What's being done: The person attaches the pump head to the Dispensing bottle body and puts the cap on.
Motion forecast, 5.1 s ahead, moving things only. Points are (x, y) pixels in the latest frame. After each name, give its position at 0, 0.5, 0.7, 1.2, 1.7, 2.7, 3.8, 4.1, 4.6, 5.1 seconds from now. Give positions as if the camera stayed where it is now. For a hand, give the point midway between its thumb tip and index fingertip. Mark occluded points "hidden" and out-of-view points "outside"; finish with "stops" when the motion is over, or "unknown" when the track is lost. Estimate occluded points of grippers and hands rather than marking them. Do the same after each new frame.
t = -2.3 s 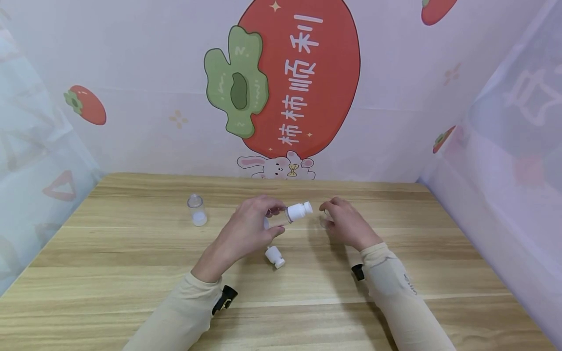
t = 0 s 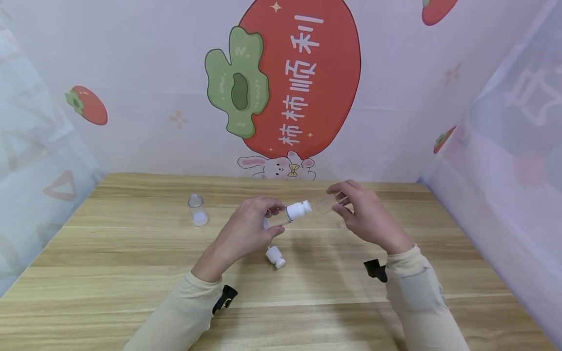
clear plastic cap: (327, 203) (327, 201) (326, 199) (319, 200) (315, 201) (307, 205) (302, 208) stops
right hand: (327, 201) (330, 198) (330, 197) (325, 199) (320, 200) (310, 206) (301, 209) stops

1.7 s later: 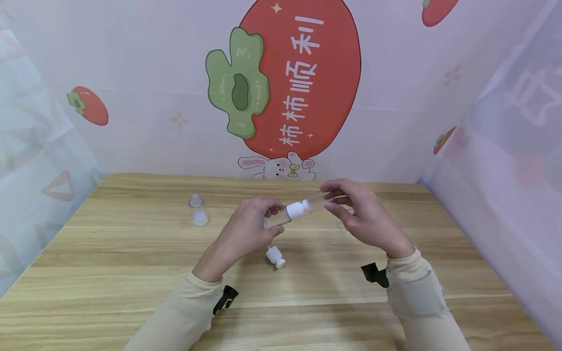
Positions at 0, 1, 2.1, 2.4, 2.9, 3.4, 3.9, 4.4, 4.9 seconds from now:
clear bottle with white pump: (286, 214) (286, 215) (288, 214) (287, 214) (286, 215) (287, 214) (276, 207) (261, 200) (247, 203)
clear plastic cap: (315, 202) (307, 206) (303, 208) (301, 208) (299, 209) (300, 207) (289, 199) (268, 191) (247, 190)
left hand: (280, 223) (281, 223) (284, 223) (284, 223) (284, 223) (284, 223) (273, 214) (258, 207) (243, 203)
right hand: (320, 201) (310, 207) (301, 209) (300, 208) (298, 209) (299, 206) (308, 200) (304, 212) (292, 228)

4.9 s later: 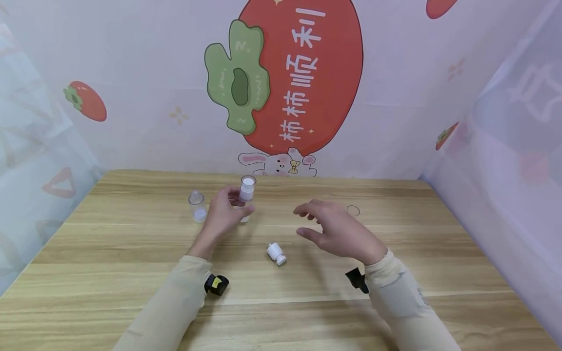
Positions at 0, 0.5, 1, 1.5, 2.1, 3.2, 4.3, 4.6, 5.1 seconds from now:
white pump head: (277, 253) (277, 253) (277, 253) (277, 253) (275, 252) (274, 252) (280, 242) (282, 237) (284, 236)
left hand: (243, 200) (237, 201) (235, 201) (235, 200) (230, 194) (197, 192) (196, 204) stops
right hand: (293, 225) (280, 240) (272, 249) (270, 249) (268, 253) (268, 258) (275, 246) (277, 243) (278, 241)

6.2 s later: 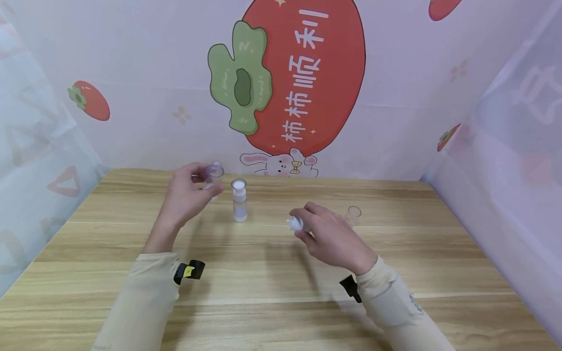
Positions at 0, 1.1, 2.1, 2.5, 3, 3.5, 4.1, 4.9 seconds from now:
white pump head: (296, 223) (301, 216) (307, 210) (308, 208) (312, 203) (315, 198) (317, 194) (312, 197)
clear bottle body: (212, 178) (237, 182) (263, 195) (266, 199) (269, 205) (271, 208) (275, 208) (280, 211)
left hand: (212, 178) (239, 182) (265, 198) (265, 202) (268, 209) (266, 213) (274, 214) (278, 217)
right hand: (290, 228) (294, 220) (301, 214) (301, 212) (303, 207) (305, 203) (310, 197) (306, 202)

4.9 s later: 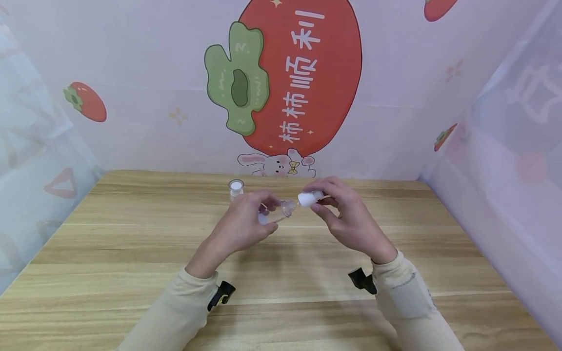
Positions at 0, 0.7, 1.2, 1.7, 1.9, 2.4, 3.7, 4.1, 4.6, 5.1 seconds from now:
white pump head: (309, 198) (305, 202) (302, 204) (300, 206) (301, 206) (302, 207) (304, 207) (304, 208) (303, 205) (301, 204)
right hand: (303, 203) (298, 206) stops

